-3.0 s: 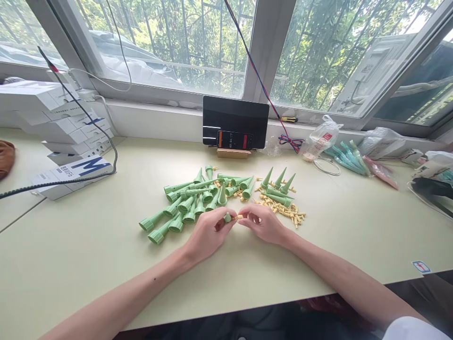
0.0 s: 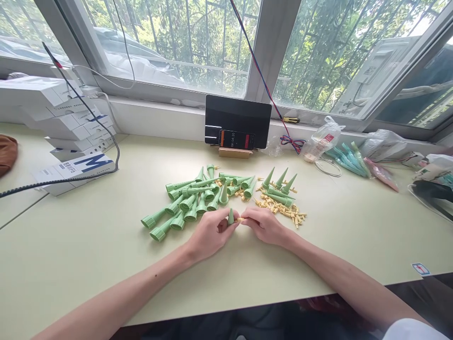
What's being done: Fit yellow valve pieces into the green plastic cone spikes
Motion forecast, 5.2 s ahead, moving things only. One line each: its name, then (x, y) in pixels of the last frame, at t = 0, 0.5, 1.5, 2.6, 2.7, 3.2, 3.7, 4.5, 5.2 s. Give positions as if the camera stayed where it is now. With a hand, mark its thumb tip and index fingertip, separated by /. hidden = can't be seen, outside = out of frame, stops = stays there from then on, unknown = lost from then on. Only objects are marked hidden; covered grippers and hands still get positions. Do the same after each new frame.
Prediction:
green plastic cone spike: (231, 217) (230, 221) (231, 226) (232, 227) (232, 227) (233, 228) (233, 228) (233, 229) (232, 225)

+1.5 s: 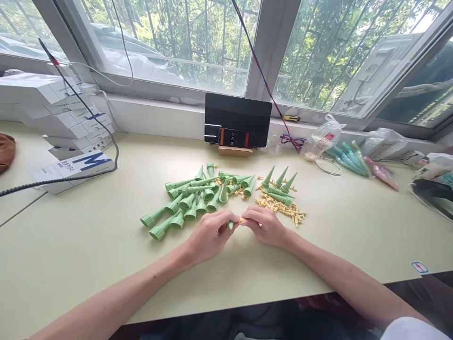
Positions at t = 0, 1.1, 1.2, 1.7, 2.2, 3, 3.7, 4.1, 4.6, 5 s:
green plastic cone spike: (231, 225) (232, 226) (232, 226) (233, 227) (233, 227) (233, 228) (231, 224) (227, 211) (231, 209) (233, 209)
left hand: (236, 224)/(240, 225) (233, 225)/(242, 226) (233, 225)/(242, 226) (233, 225)/(243, 225) (233, 226)/(242, 225) (231, 226)/(242, 226) (234, 224)/(241, 224) (237, 217)/(237, 215) (233, 214)/(235, 203) (231, 216)/(240, 205)
right hand: (244, 221)/(242, 224) (244, 222)/(244, 228) (244, 222)/(244, 228) (245, 222)/(245, 228) (245, 221)/(245, 228) (246, 222)/(245, 229) (243, 218)/(246, 229) (241, 216)/(241, 215) (242, 213)/(245, 216) (240, 214)/(240, 207)

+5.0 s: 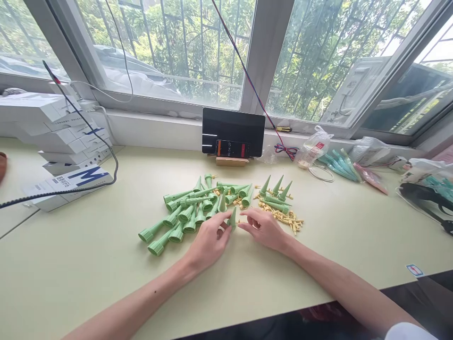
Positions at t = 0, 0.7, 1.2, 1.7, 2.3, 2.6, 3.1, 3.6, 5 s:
green plastic cone spike: (233, 219) (252, 213) (261, 193) (259, 189) (259, 187) (260, 186) (259, 185) hidden (259, 184)
green plastic cone spike: (247, 198) (247, 198) (247, 198) (247, 198) (247, 198) (247, 198) (247, 198) (247, 198) (241, 210)
small yellow valve piece: (239, 222) (256, 220) hidden hidden hidden hidden hidden hidden hidden
left hand: (231, 227)/(240, 215) (231, 228)/(237, 226) (233, 231)/(236, 231) (235, 229)/(235, 236) (235, 234)/(237, 241) (235, 234)/(237, 241) (236, 235)/(238, 242) (236, 234)/(237, 241) (234, 218)/(236, 229)
right hand: (240, 225)/(240, 217) (256, 208)/(255, 212) (262, 185)/(266, 191) (258, 181)/(260, 186) (257, 184)/(260, 190) (258, 182)/(260, 188) (260, 177)/(259, 181) (256, 182)/(256, 184) (247, 217)/(245, 219)

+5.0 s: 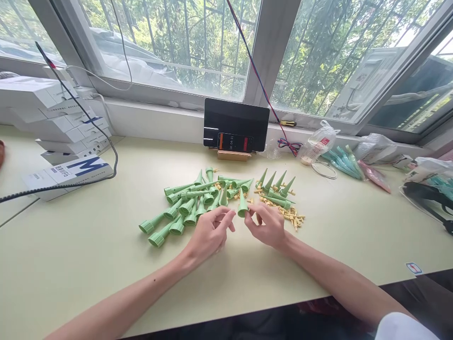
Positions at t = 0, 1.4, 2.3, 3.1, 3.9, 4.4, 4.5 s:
green plastic cone spike: (243, 205) (227, 203) stops
left hand: (235, 212)/(236, 223) (228, 204)/(234, 205) (228, 205)/(236, 207) stops
right hand: (248, 212)/(246, 214) (242, 206)/(238, 205) (243, 196)/(238, 193) (241, 198)/(239, 197) (245, 195)/(244, 200) (245, 205)/(245, 210) (246, 203)/(245, 209)

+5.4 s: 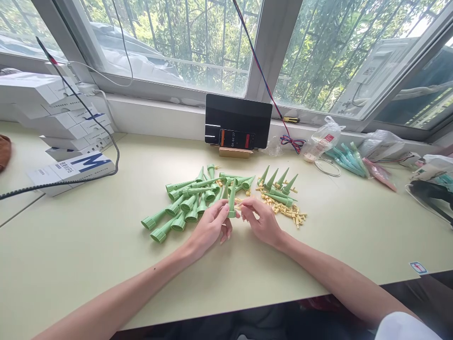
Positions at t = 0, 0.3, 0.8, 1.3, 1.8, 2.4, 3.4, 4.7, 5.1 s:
left hand: (233, 205)/(239, 208) (235, 206)/(239, 207) (235, 206)/(236, 207) (236, 207)/(234, 208) (238, 211)/(239, 205) stops
right hand: (244, 208)/(240, 211) (243, 208)/(241, 212) (243, 208)/(242, 212) (241, 210)/(238, 210) (243, 208)/(241, 209) (243, 207)/(244, 214) (245, 204)/(249, 220) (241, 209)/(244, 217) (242, 209)/(244, 215)

